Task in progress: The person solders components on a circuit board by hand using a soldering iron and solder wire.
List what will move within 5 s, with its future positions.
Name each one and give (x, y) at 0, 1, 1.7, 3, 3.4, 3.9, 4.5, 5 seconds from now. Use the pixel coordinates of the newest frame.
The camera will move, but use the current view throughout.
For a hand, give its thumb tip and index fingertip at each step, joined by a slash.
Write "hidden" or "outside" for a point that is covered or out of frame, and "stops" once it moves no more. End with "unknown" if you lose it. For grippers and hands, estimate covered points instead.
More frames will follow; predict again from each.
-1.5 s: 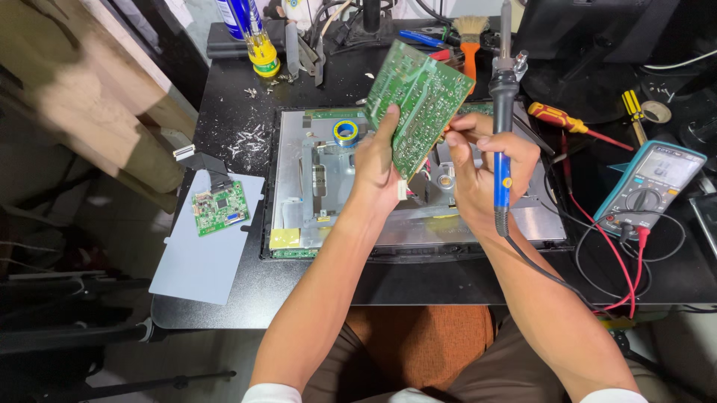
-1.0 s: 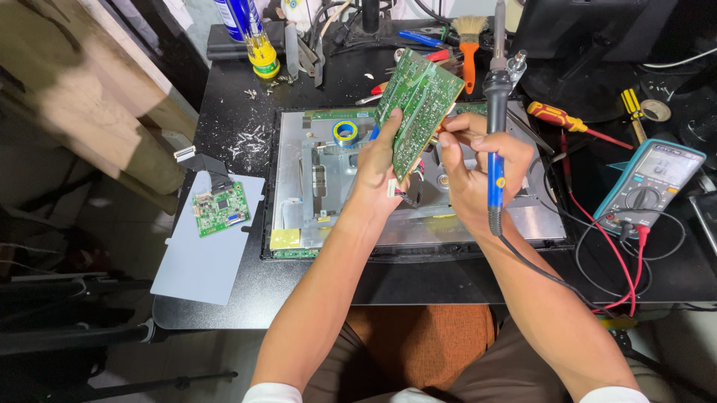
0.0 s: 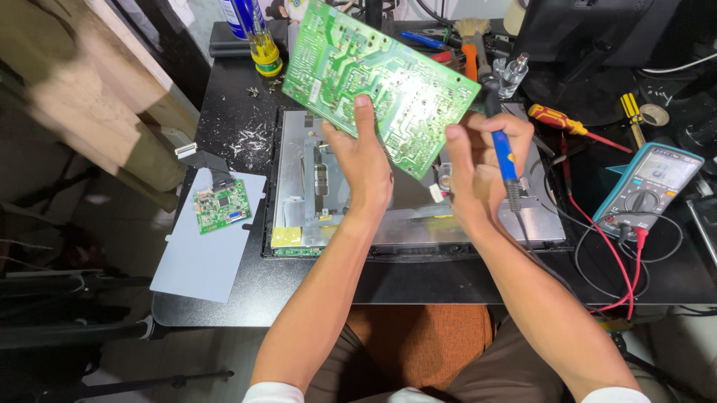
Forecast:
large green circuit board: (379, 90) (387, 93) (359, 76) (362, 80) (348, 74) (438, 122) (449, 151) (450, 159)
blue-handled soldering iron: (497, 129) (535, 106) (538, 103) (520, 110) (593, 87) (594, 100) (563, 102) (514, 107)
small orange capacitor: hidden (475, 104) hidden hidden hidden hidden (512, 103) (469, 127)
left hand: (359, 100)/(342, 93) (365, 100)/(358, 92) (360, 94)/(321, 79) (366, 101)/(327, 90) (342, 88)/(312, 86) (428, 124)/(406, 109) (430, 143)/(414, 139) (444, 140)/(438, 121)
right hand: (451, 131)/(489, 123) (480, 112)/(523, 108) (493, 105)/(529, 102) (479, 107)/(510, 103) (546, 79)/(550, 91) (546, 98)/(581, 94) (519, 108)/(558, 90) (479, 128)/(512, 111)

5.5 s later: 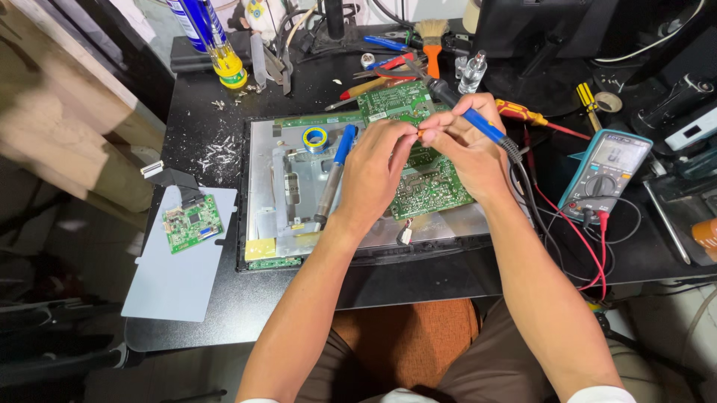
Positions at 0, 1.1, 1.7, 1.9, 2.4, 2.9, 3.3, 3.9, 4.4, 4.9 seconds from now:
blue-handled soldering iron: (459, 106) (458, 109) (455, 112) (431, 127) (321, 181) (467, 117) (463, 127) (440, 133) (435, 141) outside
small orange capacitor: (420, 133) (419, 136) (417, 137) (391, 150) (268, 216) (281, 222) (283, 225) (300, 241) (290, 226) (276, 219)
left hand: (413, 139)/(408, 128) (412, 139)/(408, 131) (412, 147)/(409, 134) (392, 158)/(387, 148) (269, 226)/(260, 226) (285, 223)/(285, 218) (284, 228)/(283, 221) (302, 245)/(296, 237) (287, 227)/(293, 218) (272, 222)/(273, 212)
right hand: (429, 135)/(458, 110) (429, 137)/(457, 112) (428, 138)/(454, 114) (402, 149)/(424, 127) (313, 195)/(306, 180) (468, 120)/(470, 98) (469, 120)/(485, 102) (429, 130)/(435, 137) (424, 144)/(428, 137) (401, 147)/(402, 140)

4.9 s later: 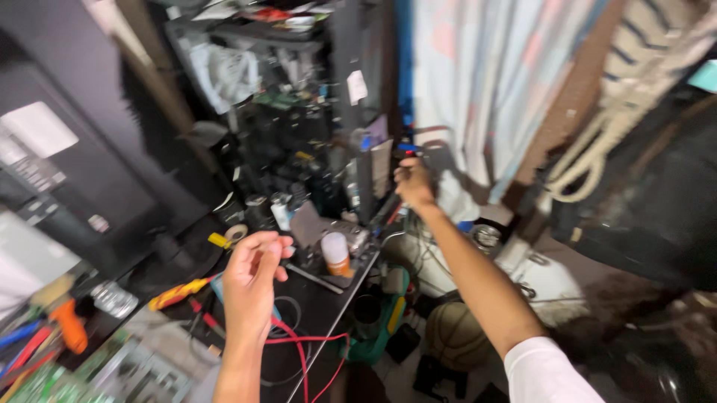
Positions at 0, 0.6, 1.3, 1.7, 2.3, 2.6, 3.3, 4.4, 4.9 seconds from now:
small orange capacitor: (279, 241) (275, 151) (293, 159) (279, 148) (279, 142) (294, 151) (382, 124) (406, 125) (410, 129)
red multimeter probe: (206, 317) (206, 317) (206, 317) (206, 317) (206, 317) (301, 251) (487, 121) (430, 139) (433, 141)
black multimeter probe: hidden hidden (354, 135) (354, 135) (354, 135) (375, 138) (469, 141) (447, 152) (456, 159)
left hand: (276, 244)/(277, 233) (272, 152)/(278, 147) (291, 165)/(292, 160) (270, 152)/(269, 145) (277, 148)/(278, 138) (291, 157)/(291, 144) (380, 129)/(384, 116) (404, 131)/(408, 117) (408, 135)/(408, 121)
right hand: (400, 167)/(401, 161) (416, 136)/(418, 149) (448, 137)/(447, 101) (447, 134)/(450, 99) (386, 147)/(386, 140) (389, 149)/(394, 135) (494, 139)/(496, 122) (439, 150)/(435, 130) (442, 152)/(437, 134)

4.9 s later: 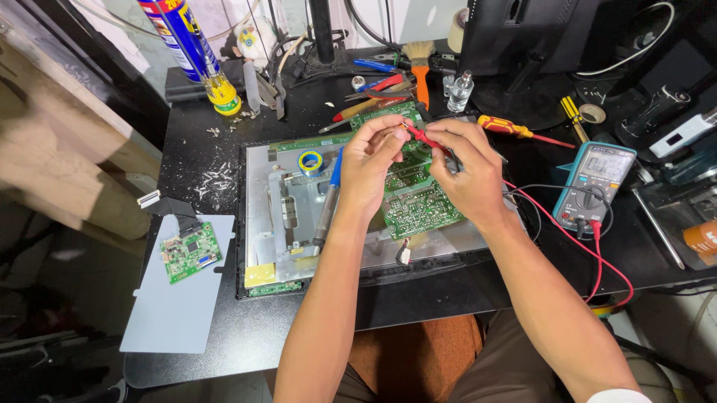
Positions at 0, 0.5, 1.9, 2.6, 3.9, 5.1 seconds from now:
red multimeter probe: (426, 140) (428, 141) (432, 143) (433, 143) (437, 151) (428, 148)
black multimeter probe: (448, 157) (450, 159) (453, 157) (454, 157) (489, 127) (438, 133)
right hand: (435, 150)/(430, 132) (436, 152)/(433, 134) (432, 153)/(431, 137) (433, 152)/(434, 138) (480, 145)/(484, 126) (434, 146)/(430, 125)

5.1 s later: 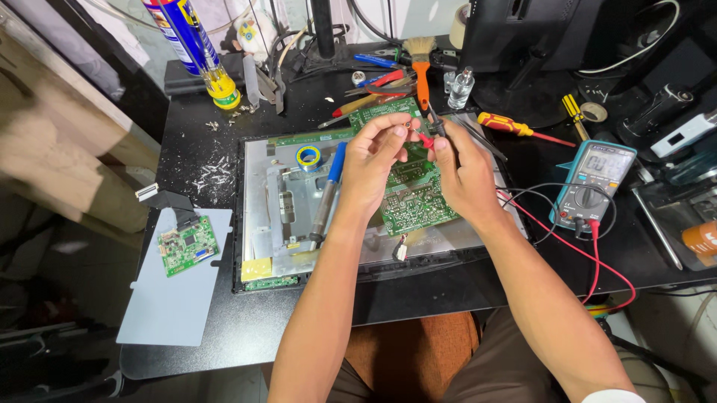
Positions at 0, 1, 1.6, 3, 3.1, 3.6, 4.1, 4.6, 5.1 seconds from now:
red multimeter probe: (428, 142) (420, 145) (415, 148) (423, 157) stops
black multimeter probe: (438, 127) (433, 132) (431, 146) stops

